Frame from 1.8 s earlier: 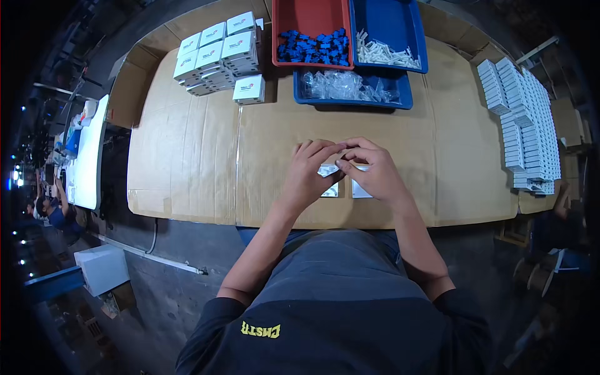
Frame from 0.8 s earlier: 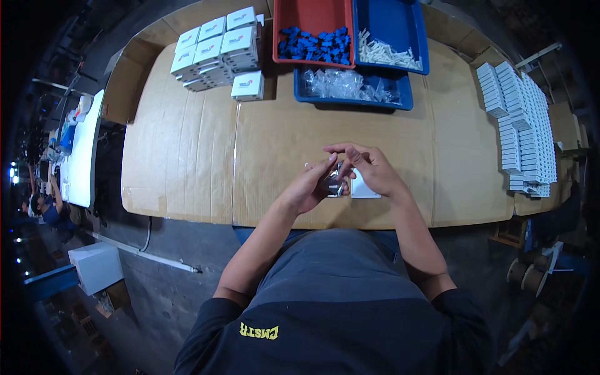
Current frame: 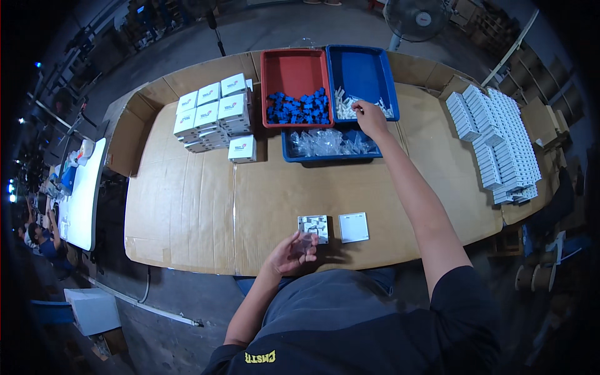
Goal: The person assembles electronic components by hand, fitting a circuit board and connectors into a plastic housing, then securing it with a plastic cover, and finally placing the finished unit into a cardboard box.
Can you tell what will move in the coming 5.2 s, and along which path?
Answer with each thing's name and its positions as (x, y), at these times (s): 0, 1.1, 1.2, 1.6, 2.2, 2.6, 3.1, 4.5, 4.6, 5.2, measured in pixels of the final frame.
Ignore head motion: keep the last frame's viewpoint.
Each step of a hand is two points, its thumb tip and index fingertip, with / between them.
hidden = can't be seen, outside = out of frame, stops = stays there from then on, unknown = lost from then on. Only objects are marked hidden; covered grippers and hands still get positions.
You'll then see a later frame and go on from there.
small clear plastic bag: (303, 244) (302, 247) (303, 247) (300, 248) (302, 249) (301, 247) (307, 227) (313, 217) (313, 217) (310, 229)
small white plastic piece: hidden hidden hidden hidden hidden (349, 93) (357, 128) hidden hidden hidden
left hand: (297, 230)/(316, 236) (291, 235)/(311, 244) (291, 236)/(311, 244) (290, 235)/(311, 244) (291, 237)/(312, 245) (291, 235)/(311, 244) (293, 213)/(314, 217) (303, 200)/(324, 206) (303, 200)/(324, 205) (301, 214)/(322, 216)
right hand: (357, 109)/(354, 107) (341, 97)/(338, 88) (342, 98)/(339, 91) (347, 95)/(345, 91) (342, 102)/(339, 97) (351, 93)/(349, 87) (362, 127)/(360, 119) (312, 206)/(312, 211) (312, 205)/(312, 211) (328, 172)/(326, 174)

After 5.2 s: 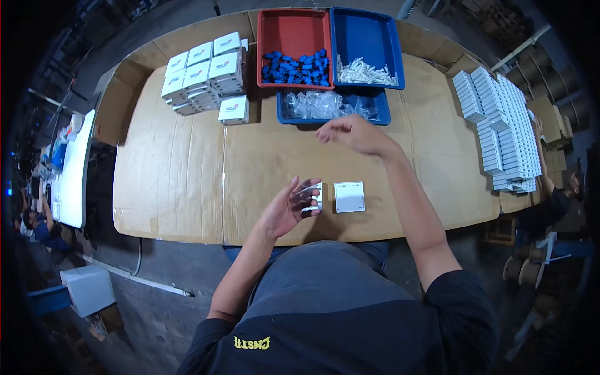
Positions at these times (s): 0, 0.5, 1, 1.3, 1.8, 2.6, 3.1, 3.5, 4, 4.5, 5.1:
small white plastic piece: hidden hidden (368, 69) (380, 63) (361, 120) (309, 187) hidden hidden hidden hidden hidden
left hand: (294, 179)/(317, 183) (291, 187)/(313, 192) (288, 186)/(308, 189) (289, 187)/(310, 189) (298, 181)/(321, 185) (299, 181)/(317, 185) (298, 184)/(314, 189) (299, 184)/(315, 188) (300, 185)/(312, 191) (288, 185)/(310, 188) (283, 193)/(304, 194)
right hand: (325, 135)/(323, 138) (357, 77)/(357, 69) (364, 68)/(364, 66) (380, 69)/(382, 68) (365, 127)/(358, 112) (318, 186)/(315, 183) (307, 185)/(305, 192) (304, 187)/(301, 193) (303, 190)/(305, 196) (343, 121)/(341, 120) (386, 72)/(386, 71)

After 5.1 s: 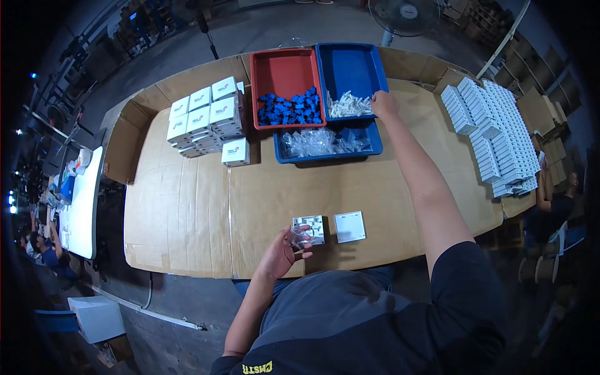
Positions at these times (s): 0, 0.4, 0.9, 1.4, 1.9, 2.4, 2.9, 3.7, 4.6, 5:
small clear plastic bag: (300, 237) (301, 234) (309, 239) (304, 224) (305, 227) (302, 229) (303, 229) (304, 228) (302, 233) (299, 232)
small white plastic piece: hidden (370, 98) (377, 86) (320, 195) (304, 217) hidden hidden hidden hidden hidden
left hand: (287, 228)/(306, 227) (287, 224)/(306, 225) (298, 226)/(314, 229) (290, 214)/(309, 214) (292, 217)/(307, 217) (294, 219)/(308, 220) (295, 219)/(310, 220) (296, 219)/(311, 221) (288, 221)/(308, 220) (286, 222)/(306, 220)
right hand: (375, 100)/(375, 100) (374, 97)/(377, 94) (385, 89)/(381, 88) (325, 193)/(324, 189) (311, 217)/(309, 214) (305, 223)/(302, 224) (300, 219)/(296, 223) (302, 219)/(297, 225) (343, 109)/(342, 104) (334, 107)/(333, 103)

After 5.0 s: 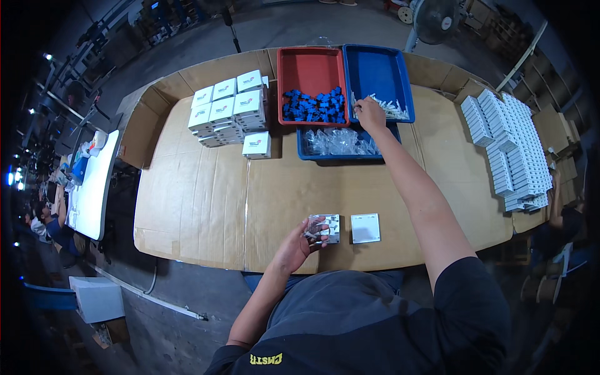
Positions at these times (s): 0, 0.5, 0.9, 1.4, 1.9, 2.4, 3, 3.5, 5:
small clear plastic bag: (315, 229) (313, 221) (312, 220) (314, 215) (314, 217) (314, 221) (312, 221) (316, 225) (312, 226)
small white plastic piece: hidden (380, 99) (374, 113) (316, 202) (314, 212) hidden hidden hidden hidden
left hand: (304, 218)/(323, 218) (298, 212)/(320, 212) (298, 211)/(320, 209) (300, 207)/(322, 207) (305, 209)/(324, 209) (305, 210)/(323, 213) (304, 209)/(322, 209) (304, 213)/(322, 214) (302, 216)/(318, 215)
right hand: (356, 108)/(356, 104) (388, 100)/(381, 94) (382, 113)/(373, 104) (321, 201)/(318, 197) (320, 208)/(316, 204) (317, 214)/(313, 216) (312, 209)/(309, 216) (349, 150)/(348, 147) (405, 88)/(403, 86)

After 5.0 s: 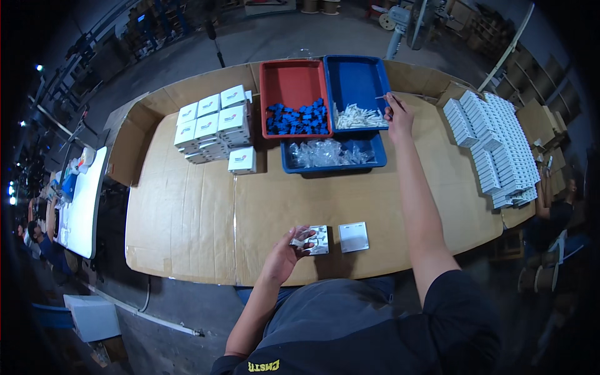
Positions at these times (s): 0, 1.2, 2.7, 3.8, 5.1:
small clear plastic bag: (301, 238) (305, 228) (311, 225) stops
small white plastic piece: (381, 97) (309, 215) hidden hidden hidden
left hand: (291, 229)/(307, 227) (293, 219)/(311, 217) (305, 225)/(305, 220) (298, 224)/(298, 221) (305, 226)/(303, 222)
right hand: (389, 97)/(388, 95) (315, 213)/(313, 211) (316, 222)/(316, 207) (317, 220)/(314, 217) (312, 222)/(310, 219)

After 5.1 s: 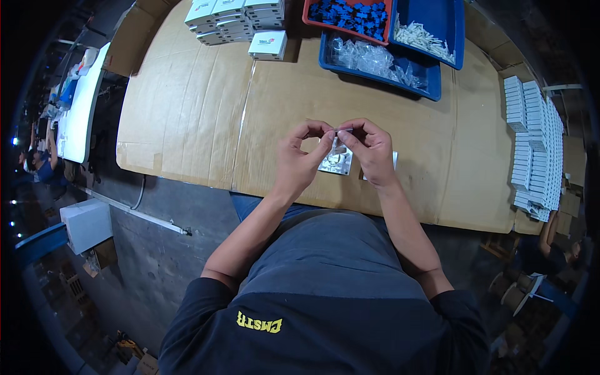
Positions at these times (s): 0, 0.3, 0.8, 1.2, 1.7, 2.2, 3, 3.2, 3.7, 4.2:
small clear plastic bag: (337, 142) (337, 142) (331, 144) (341, 136) (335, 134) (333, 131) (334, 126) (338, 129) (337, 149) (335, 154)
left hand: (331, 136)/(330, 130) (332, 138)/(332, 132) (322, 128)/(333, 132) (326, 132)/(329, 130) (323, 130)/(324, 121) (333, 136)/(329, 121) (326, 139)/(328, 122) (324, 137)/(325, 125) (325, 157)/(325, 148) (322, 159)/(324, 153)
right hand: (342, 134)/(340, 129) (342, 135)/(340, 131) (345, 141)/(342, 136) (359, 143)/(354, 121) (344, 141)/(344, 118) (345, 134)/(345, 120) (349, 138)/(344, 121) (348, 137)/(343, 122) (348, 155)/(347, 151) (346, 160)/(347, 157)

